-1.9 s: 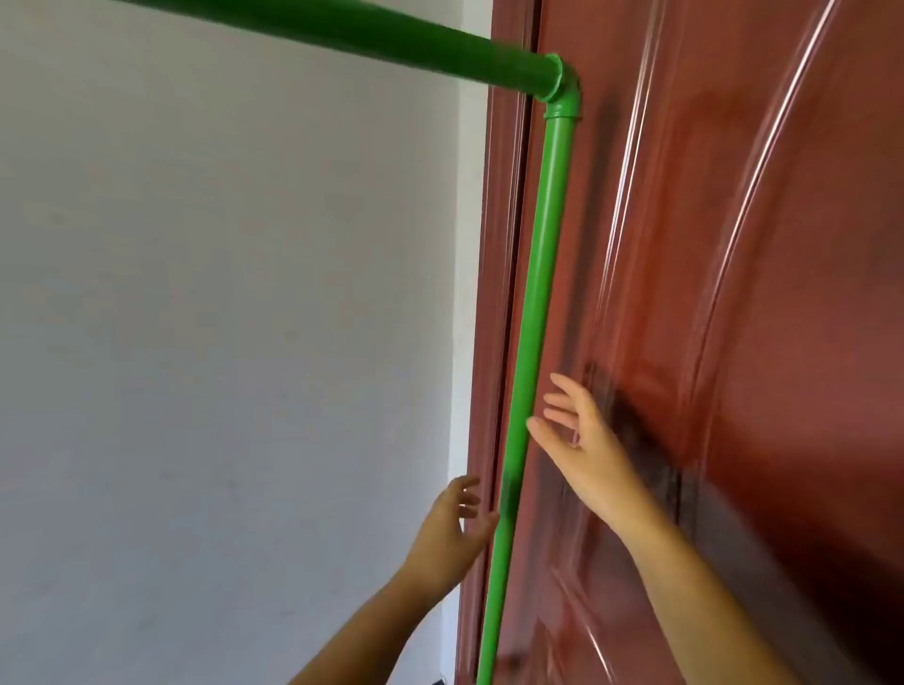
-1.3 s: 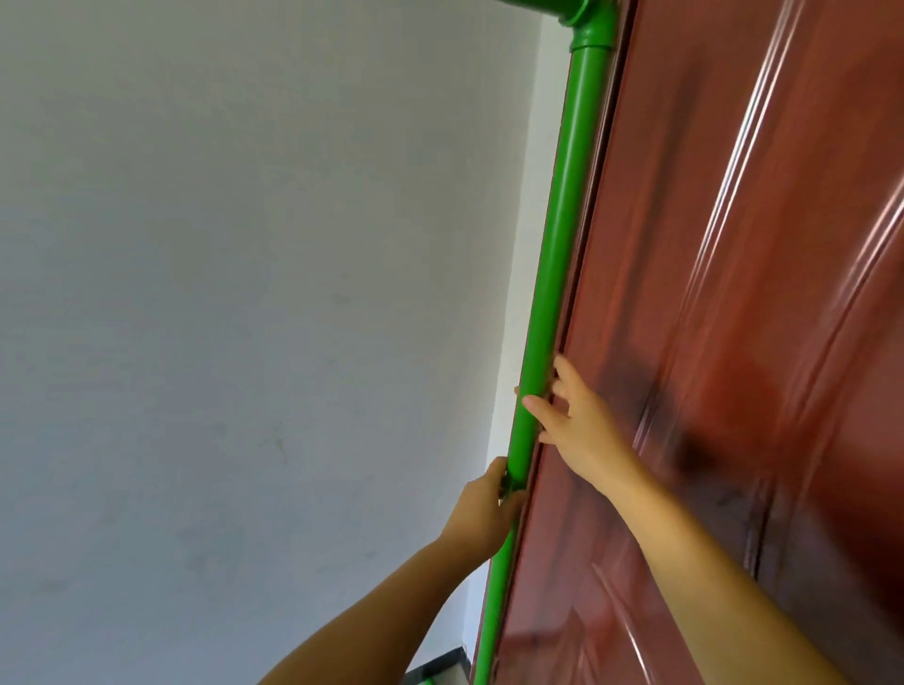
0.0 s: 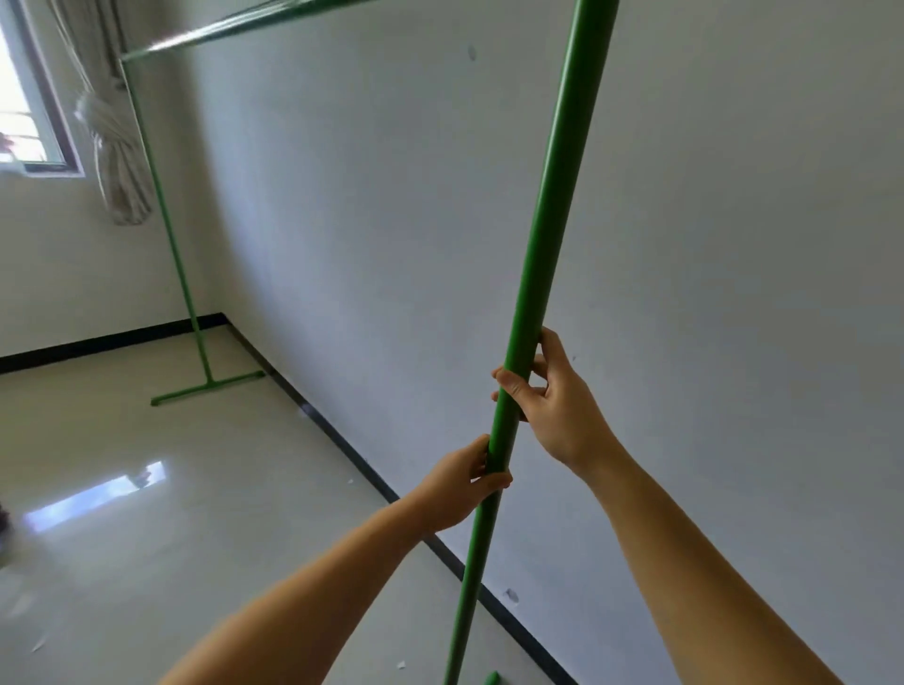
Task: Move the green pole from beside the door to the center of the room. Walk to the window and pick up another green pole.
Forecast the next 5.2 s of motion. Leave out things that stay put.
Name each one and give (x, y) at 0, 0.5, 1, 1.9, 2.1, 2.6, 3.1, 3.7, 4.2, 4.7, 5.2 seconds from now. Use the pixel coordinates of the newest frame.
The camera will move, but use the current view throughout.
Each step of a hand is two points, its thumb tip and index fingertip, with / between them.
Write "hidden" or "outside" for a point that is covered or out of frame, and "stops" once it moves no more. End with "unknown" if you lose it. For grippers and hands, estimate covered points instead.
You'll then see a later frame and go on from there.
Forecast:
green pole clothes rack: (525, 332) (319, 271) (230, 230) (220, 208) (223, 217) (157, 251) stops
left hand: (508, 474)/(508, 454) (344, 407)/(346, 395) (265, 346)/(265, 337) (245, 293)/(243, 290) (243, 298)/(243, 292) (145, 414)/(143, 399) (45, 528)/(36, 516) outside outside outside outside
right hand: (497, 370)/(513, 329) (301, 308)/(325, 276) (222, 263)/(235, 238) (212, 227)/(223, 209) (214, 233)/(227, 210) (252, 388)/(255, 358) (221, 467)/(218, 433) (38, 446)/(41, 415) (57, 344)/(63, 331) (61, 297)/(60, 282) (62, 258)/(62, 245)

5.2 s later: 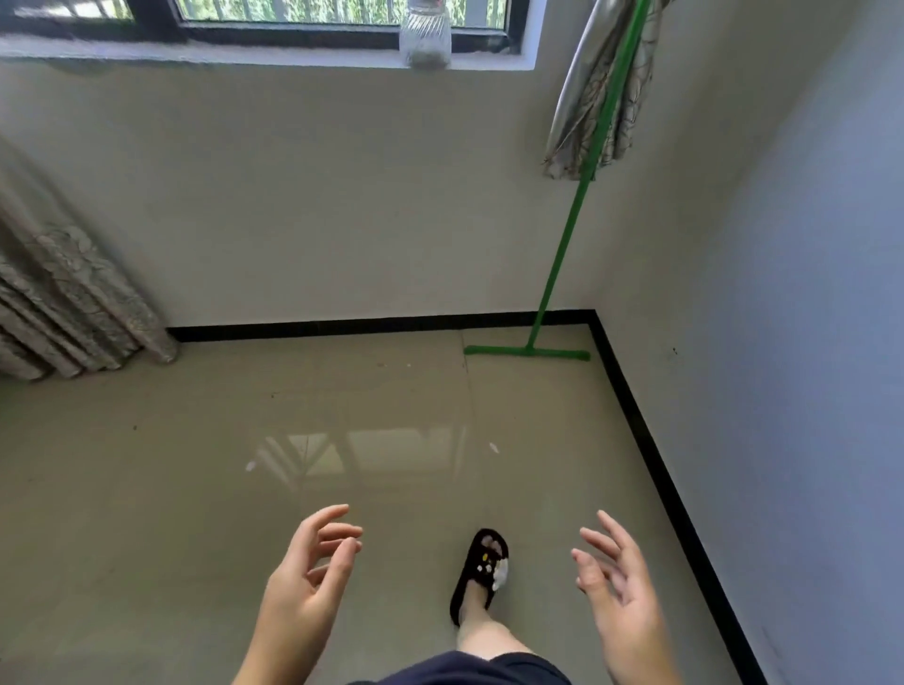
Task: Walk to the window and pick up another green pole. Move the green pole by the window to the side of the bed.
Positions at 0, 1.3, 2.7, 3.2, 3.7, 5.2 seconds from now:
green pole clothes rack: (582, 191) (582, 191) (603, 104) (556, 133) (420, 148) outside
left hand: (357, 548)/(358, 516) (592, 64)/(602, 50) (509, 47)/(517, 47) (428, 55)/(422, 60) (263, 53)/(292, 75) outside
right hand: (574, 562)/(588, 520) (608, 101)/(621, 98) (492, 97)/(497, 96) (423, 114)/(430, 106) (297, 112)/(296, 104) outside

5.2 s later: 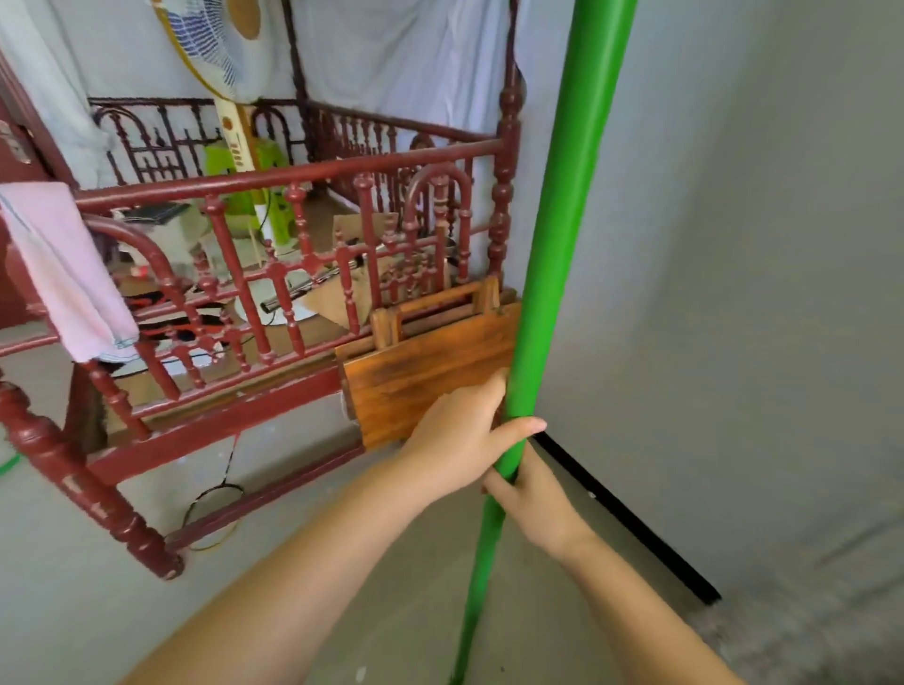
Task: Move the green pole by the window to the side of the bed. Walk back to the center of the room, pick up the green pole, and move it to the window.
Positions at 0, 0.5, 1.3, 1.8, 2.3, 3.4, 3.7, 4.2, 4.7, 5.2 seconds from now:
green pole clothes rack: (534, 339) (641, 299) (702, 258) (775, 262) outside stops
left hand: (550, 418)/(525, 375) (643, 357)/(624, 337) (707, 289)/(684, 286) (780, 286)/(756, 287) (705, 302)/(709, 278) (268, 596)/(254, 558) outside unknown
right hand: (477, 467)/(481, 457) (563, 399)/(571, 405) (647, 338)/(654, 337) (717, 331)/(720, 330) (700, 341)/(738, 326) (418, 551)/(439, 507) (346, 596)/(310, 554) outside outside outside

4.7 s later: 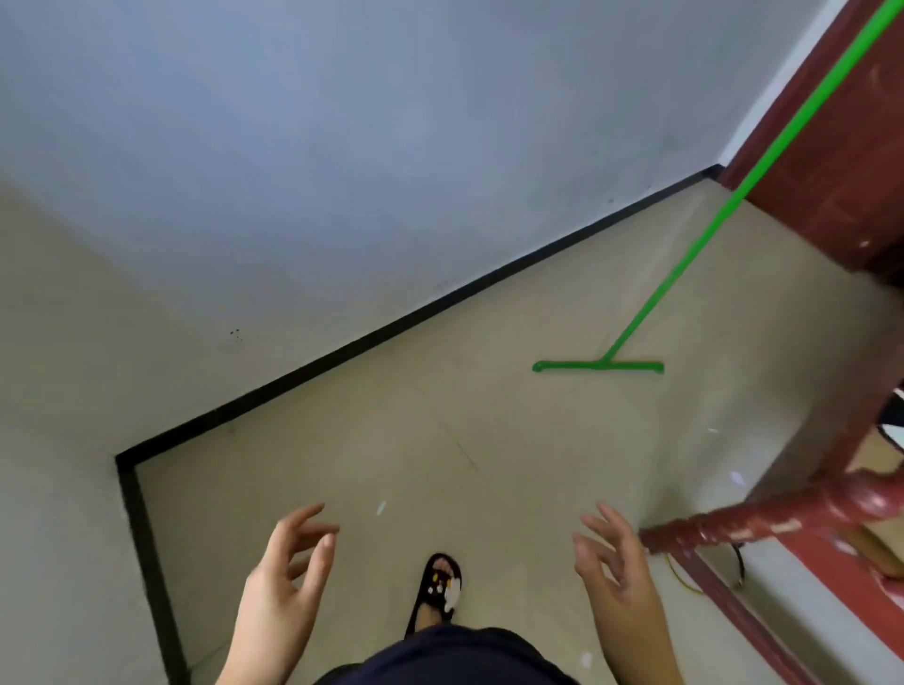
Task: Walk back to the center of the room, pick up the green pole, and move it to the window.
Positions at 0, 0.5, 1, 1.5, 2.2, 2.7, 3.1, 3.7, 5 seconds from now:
green pole clothes rack: (734, 201) (734, 201) (734, 201) (734, 201) (734, 201) outside (695, 167) (404, 162) outside
left hand: (338, 540)/(338, 515) (383, 241)/(384, 221) (470, 137)/(483, 114) (602, 103)/(614, 89) (829, 66)/(853, 69) (822, 53)/(832, 48) (722, 69)/(723, 73) (519, 70)/(518, 74) outside
right hand: (576, 549)/(590, 509) (527, 269)/(537, 245) (564, 185)/(580, 166) (655, 167)/(676, 145) (770, 141)/(794, 144) (778, 133)/(775, 143) (694, 136)/(698, 135) (519, 147)/(517, 146) (1, 240)/outside

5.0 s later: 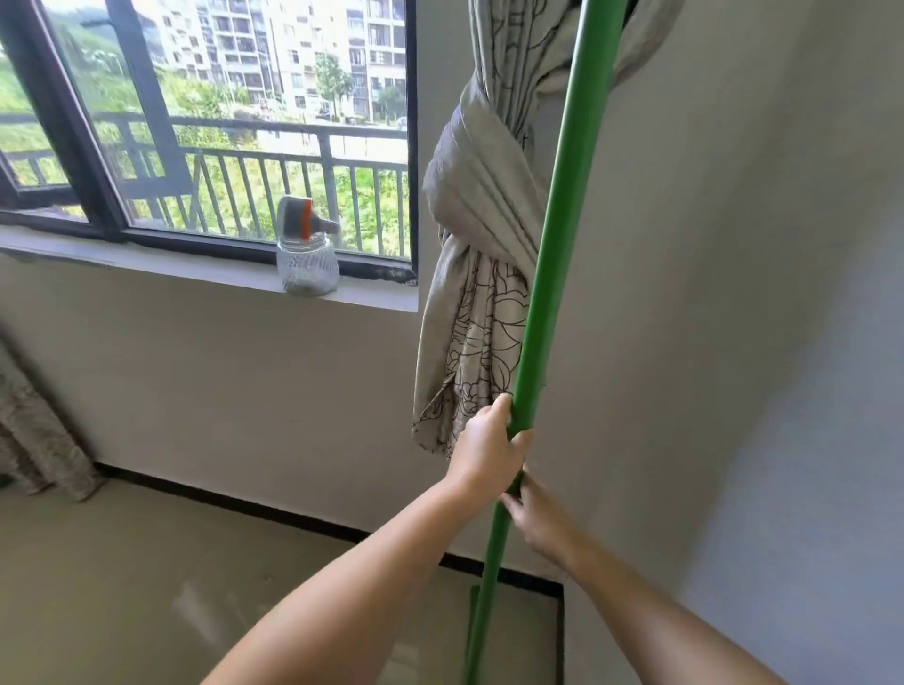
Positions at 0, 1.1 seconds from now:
left hand: (529, 429)/(515, 425) (532, 410)/(519, 392)
right hand: (497, 489)/(501, 467) (500, 471)/(507, 439)

